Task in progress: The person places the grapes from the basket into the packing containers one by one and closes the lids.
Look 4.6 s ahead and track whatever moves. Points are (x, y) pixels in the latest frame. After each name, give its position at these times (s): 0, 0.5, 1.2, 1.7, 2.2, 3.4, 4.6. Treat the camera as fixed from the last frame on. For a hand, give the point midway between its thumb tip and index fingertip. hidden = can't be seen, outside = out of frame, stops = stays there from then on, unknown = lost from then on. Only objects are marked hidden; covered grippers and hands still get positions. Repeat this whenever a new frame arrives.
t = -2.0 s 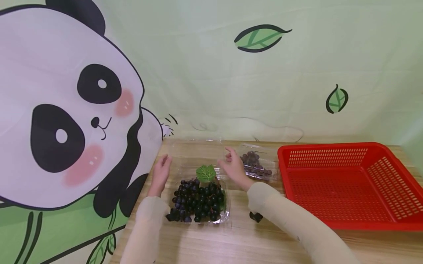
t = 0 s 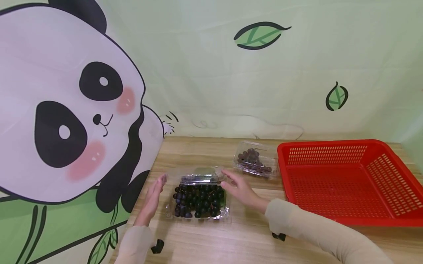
left hand: (165, 173) (167, 180) (171, 188) (174, 192) (173, 192) (173, 199) (172, 200)
right hand: (218, 173) (220, 180) (220, 191) (222, 194) (225, 195) (226, 196) (226, 199)

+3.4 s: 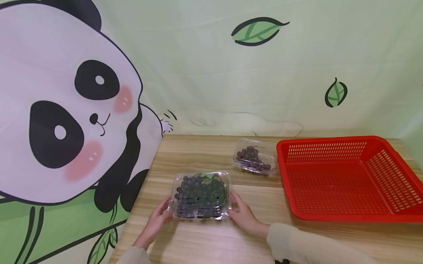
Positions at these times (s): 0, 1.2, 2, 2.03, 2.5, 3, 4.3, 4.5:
large clear clamshell box of dark grapes: (201, 196) (201, 197) (201, 196) (201, 196) (202, 192) (202, 188) stops
left hand: (172, 198) (172, 199) (171, 198) (171, 197) (172, 193) (173, 190) stops

